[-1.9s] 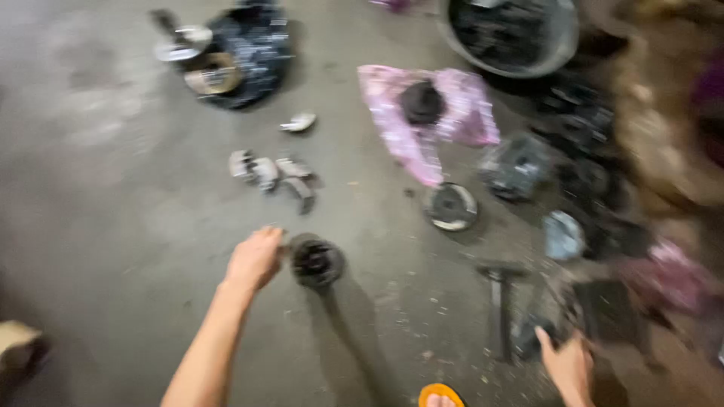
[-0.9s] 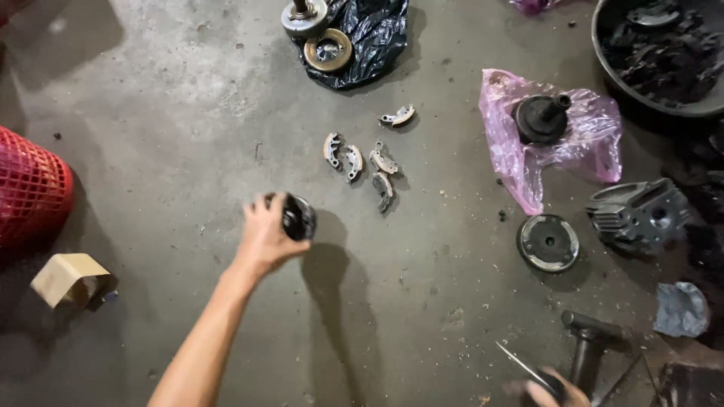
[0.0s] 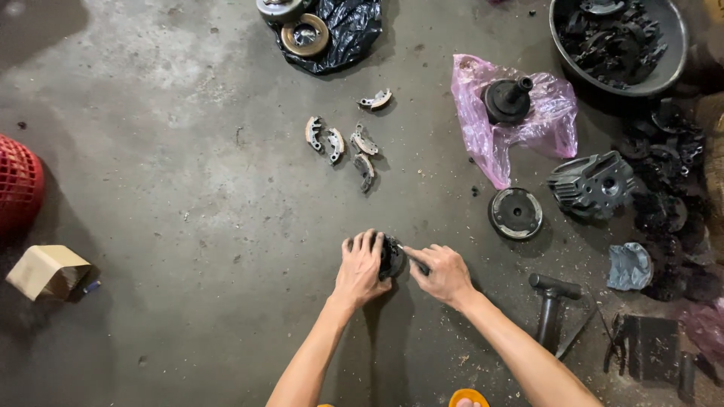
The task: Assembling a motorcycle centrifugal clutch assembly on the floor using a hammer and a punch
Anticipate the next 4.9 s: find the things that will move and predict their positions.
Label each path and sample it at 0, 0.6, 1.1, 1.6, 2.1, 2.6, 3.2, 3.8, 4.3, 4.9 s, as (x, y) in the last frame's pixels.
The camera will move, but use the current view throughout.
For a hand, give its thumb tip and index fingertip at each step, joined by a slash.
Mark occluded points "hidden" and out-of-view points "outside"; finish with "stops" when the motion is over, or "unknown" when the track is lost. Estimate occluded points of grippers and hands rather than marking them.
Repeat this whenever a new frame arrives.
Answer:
round clutch drive plate with hub: (387, 257) (393, 257) (394, 255) (392, 252) (394, 253) (397, 249) (400, 257) (401, 259) (394, 257) (400, 248)
dark ring of worn clutch shoes: (387, 257) (393, 257) (394, 255) (392, 252) (394, 253) (397, 249) (400, 257) (401, 259) (394, 257) (400, 248)
punch with black handle: (417, 263) (435, 240) (398, 248) (395, 249) (395, 254) (411, 250) (430, 245) (446, 251) (443, 255) (420, 252)
left hand: (386, 284)/(379, 234) (411, 284)/(378, 260) (383, 253)/(377, 257) (377, 248)/(374, 247) (376, 249)/(374, 248) (376, 249)/(375, 250) (341, 241)/(344, 240) (387, 287)/(399, 236) (400, 279)/(393, 233) (405, 251)/(394, 236)
right hand: (413, 261)/(406, 252) (397, 255)/(396, 249) (397, 255)/(395, 252) (394, 251)/(389, 246) (394, 257)/(389, 253) (390, 251)/(384, 251) (427, 249)/(428, 249) (421, 254)/(418, 249) (416, 259)/(413, 255) (418, 258)/(416, 256)

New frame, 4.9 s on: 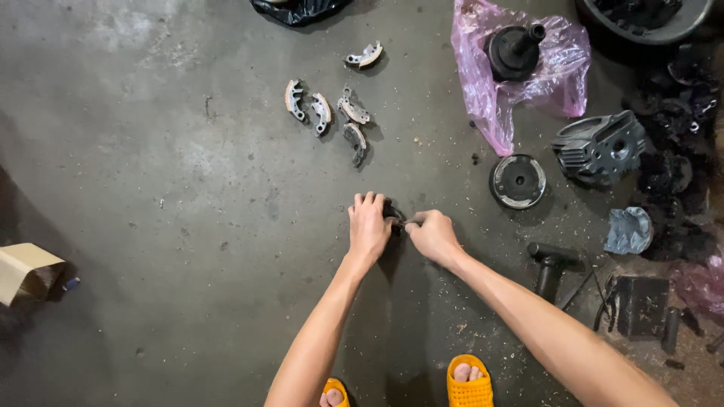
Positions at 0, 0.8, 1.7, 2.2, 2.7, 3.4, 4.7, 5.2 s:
round clutch drive plate with hub: (390, 219) (398, 231) (394, 233) (378, 217) (378, 216) (378, 214) (379, 216) (371, 214)
dark ring of worn clutch shoes: (390, 219) hidden (394, 233) (378, 217) (378, 216) (378, 214) (379, 216) (371, 214)
steel hammer: (551, 271) (551, 271) (551, 271) (551, 271) (551, 271) (551, 271) (551, 271) (538, 281)
punch with black handle: (412, 222) (426, 222) (430, 229) (445, 227) (444, 226) (401, 232) (432, 209) (444, 218)
left hand: (395, 222)/(384, 207) (398, 226)/(394, 227) (385, 259)/(398, 206) (379, 247)/(370, 208) (382, 243)/(368, 214) (384, 240)/(368, 217) (383, 237)/(383, 233) (312, 219)/(312, 211)
right hand: (410, 229)/(408, 227) (429, 229)/(434, 233) (430, 234)/(434, 232) (404, 247)/(396, 235) (405, 247)/(397, 236) (397, 238)/(397, 236) (425, 210)/(429, 204) (533, 258)/(545, 257)

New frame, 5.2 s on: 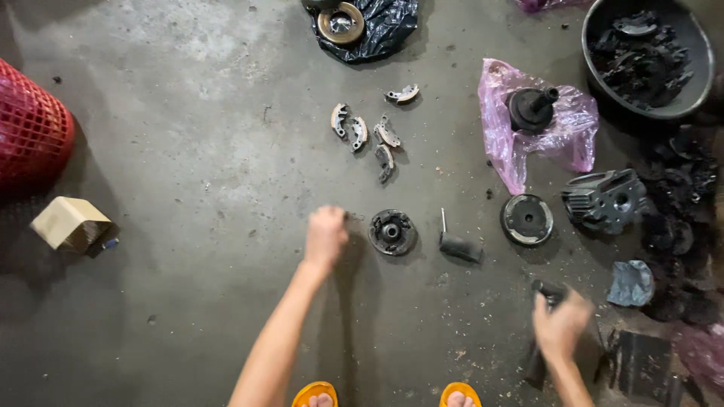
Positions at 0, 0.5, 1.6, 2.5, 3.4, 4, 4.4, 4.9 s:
steel hammer: (543, 319) (561, 297) (407, 240) (443, 179) (443, 179) (433, 207) (408, 244) (409, 248)
left hand: (337, 228)/(339, 221) (410, 261)/(381, 215) (406, 262)/(384, 212) (364, 234)/(360, 233) (357, 241)/(355, 235) (397, 265)/(373, 219) (402, 264)/(376, 212) (407, 263)/(381, 209)
right hand: (539, 296)/(552, 297) (544, 299)/(552, 292) (411, 263)/(408, 234) (396, 230)/(400, 218) (402, 217)/(403, 215) (428, 229)/(431, 213) (416, 268)/(411, 239) (420, 272)/(415, 245)

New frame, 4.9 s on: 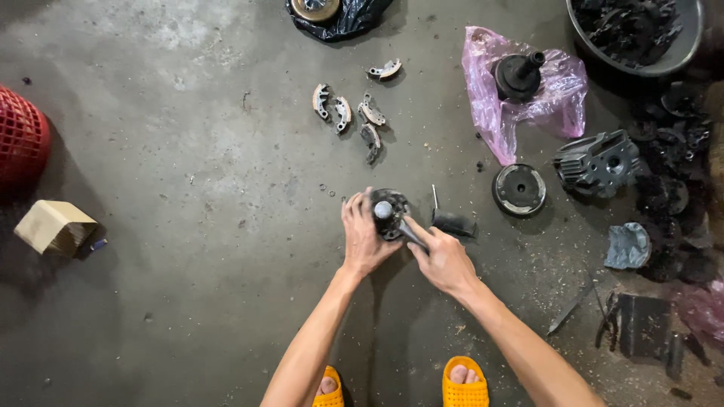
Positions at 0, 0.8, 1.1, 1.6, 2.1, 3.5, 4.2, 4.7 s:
round clutch drive plate with hub: (388, 217) (371, 215) (372, 216) (374, 215) (366, 221) (373, 218) (372, 216) (366, 219)
dark ring of worn clutch shoes: (388, 215) (304, 233) (295, 233) stops
steel hammer: (398, 223) (441, 157) stops
left hand: (399, 239)/(369, 186) (333, 246)/(300, 206) (381, 235)/(373, 214) (375, 223)/(375, 211) (351, 242)/(348, 229) (373, 223)/(372, 209) (370, 222)/(373, 208) (346, 190)/(344, 179)
right hand: (412, 247)/(406, 220) (425, 207)/(426, 206) (425, 230)/(428, 223) (397, 242)/(401, 235) (350, 197)/(350, 198) (390, 243)/(388, 239) (387, 229)/(388, 223) (398, 206)/(392, 185)

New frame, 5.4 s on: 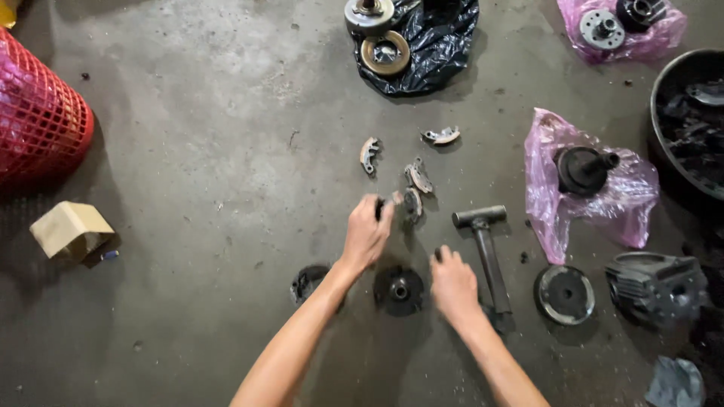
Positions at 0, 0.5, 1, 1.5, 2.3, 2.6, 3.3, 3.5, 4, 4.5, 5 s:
round clutch drive plate with hub: (398, 291) (402, 287) (405, 286) (407, 279) (410, 279) (410, 279) (409, 277) (409, 280) (408, 288) (405, 281) (403, 291)
curved silver clutch shoe: (387, 203) (440, 300) (429, 329) (412, 326) (381, 301) stops
curved silver clutch shoe: (369, 155) (369, 155) (369, 155) (369, 155) (397, 204) (426, 306) (432, 303) (430, 307) (422, 328) stops
curved silver clutch shoe: (441, 136) (441, 136) (441, 136) (441, 136) (441, 136) (441, 136) (441, 136) (441, 136) (441, 136) (460, 184) (429, 284)
left hand: (390, 203)/(384, 210) (410, 284)/(406, 271) (407, 294)/(408, 287) (400, 288)/(411, 275) (392, 207)/(388, 195) (425, 318)/(429, 300) (410, 288)/(407, 277) (410, 295)/(406, 276) (405, 301)/(406, 293) (403, 285)/(403, 279) (400, 294)/(406, 283)
right hand: (437, 269)/(434, 263) (438, 309)/(445, 287) (423, 333)/(424, 307) (414, 334)/(406, 311) (436, 301)/(434, 285) (435, 299)/(422, 305) (425, 310)/(430, 288) (425, 313)/(430, 295) (458, 164)/(449, 133) (457, 198)/(465, 170) (433, 300)/(426, 272)

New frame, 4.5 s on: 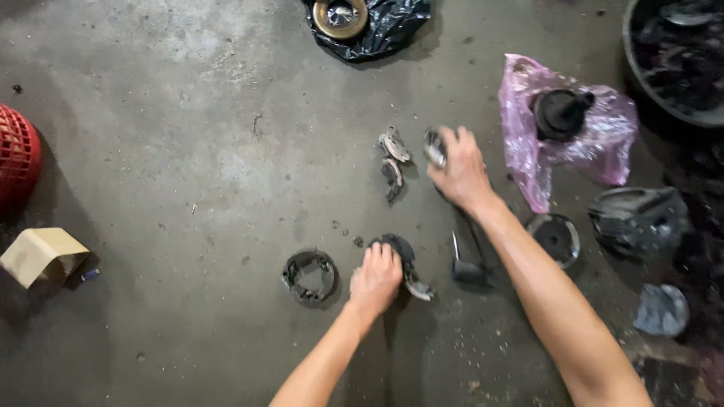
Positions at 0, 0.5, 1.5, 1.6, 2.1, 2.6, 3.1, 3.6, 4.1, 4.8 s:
round clutch drive plate with hub: (391, 256) (389, 266) (394, 265) (395, 263) (394, 266) (391, 270) (395, 266) (376, 283) (357, 312) (411, 310)
curved silver clutch shoe: (419, 288) (419, 288) (419, 288) (413, 300) (402, 293) (392, 288) (397, 285) hidden hidden hidden
curved silver clutch shoe: (436, 148) (415, 259) (405, 259) (405, 259) (405, 259) (405, 259) (412, 258) hidden hidden hidden
left hand: (390, 260)/(389, 253) (387, 270)/(391, 258) (394, 279)/(392, 258) (395, 273)/(388, 244) (397, 276)/(377, 245) (388, 320)/(381, 293) (395, 297)/(400, 245) (355, 282)/(366, 266) (362, 320)/(371, 260) (412, 343)/(410, 281)
right hand: (435, 164)/(440, 133) (421, 271)/(410, 244) (431, 257)/(437, 238) (410, 295)/(417, 259) (424, 276)/(415, 243) (432, 273)/(420, 243) (438, 267)/(425, 240) (445, 260)/(439, 241) (419, 300)/(404, 280) (439, 293)/(402, 273)

